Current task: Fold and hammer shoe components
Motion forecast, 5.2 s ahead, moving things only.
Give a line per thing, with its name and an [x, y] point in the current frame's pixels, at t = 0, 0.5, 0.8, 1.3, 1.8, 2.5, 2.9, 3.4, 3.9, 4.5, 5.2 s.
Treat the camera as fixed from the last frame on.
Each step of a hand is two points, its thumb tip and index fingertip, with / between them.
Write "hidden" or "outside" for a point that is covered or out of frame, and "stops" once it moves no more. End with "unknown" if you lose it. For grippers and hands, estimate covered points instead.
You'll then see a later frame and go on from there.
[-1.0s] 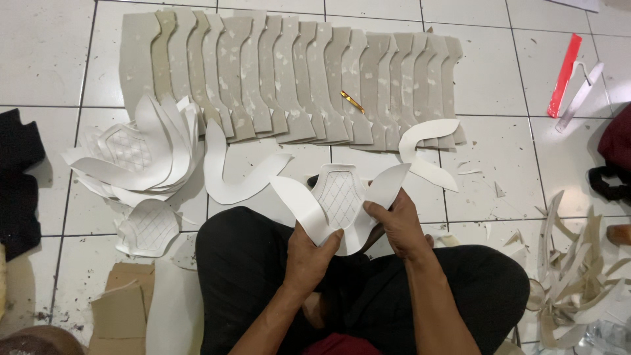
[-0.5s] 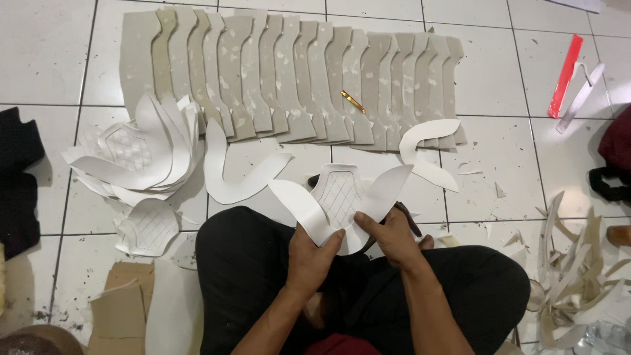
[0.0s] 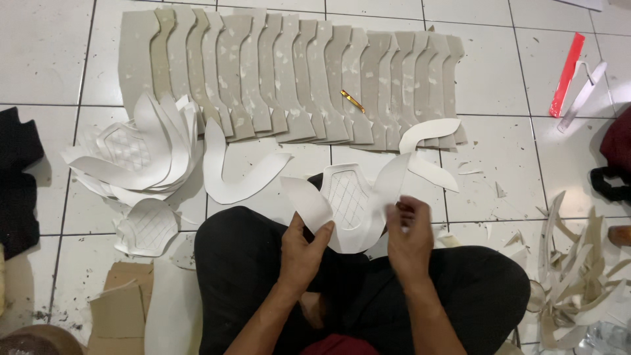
white quilted shoe upper with U-shaped trim: [348, 208] [348, 206] [347, 207] [347, 206] [349, 206] [346, 206] [345, 206] [337, 210] [326, 209] [318, 208] [328, 211]
cobbler's hammer with wooden handle: [391, 223] [391, 223] [391, 223] [391, 223] [391, 223] [391, 223] [391, 223] [391, 217] [408, 213] [394, 224] [407, 201]
left hand: [330, 223]/[321, 210] [322, 224]/[319, 221] [320, 221]/[318, 209] [320, 216]/[317, 209] [318, 209]/[309, 207] [316, 203]/[308, 197] [316, 203]/[308, 199] [317, 210]/[308, 208] [308, 213]/[299, 208] [302, 220]/[292, 213] [313, 221]/[266, 200]
right hand: [384, 207]/[396, 206] [350, 250]/[341, 231] [348, 250]/[339, 230] [334, 252]/[331, 221] [331, 249]/[330, 220] [327, 249]/[329, 217] [339, 239]/[340, 209] [388, 221]/[394, 221] [397, 209]/[413, 208] [378, 227]/[389, 206] [373, 201]/[391, 198]

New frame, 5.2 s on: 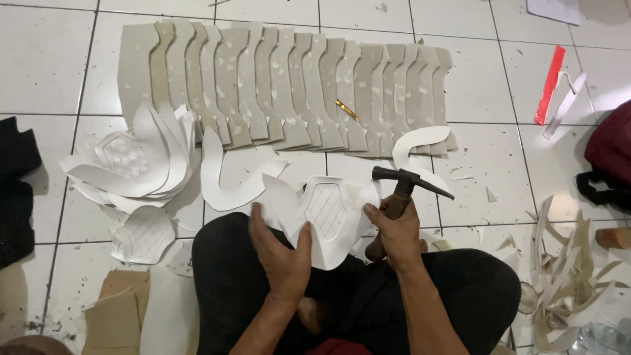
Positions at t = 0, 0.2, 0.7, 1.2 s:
left hand: [310, 228]/[264, 207] [342, 229]/[339, 209] [347, 225]/[348, 201] [351, 223]/[348, 217]

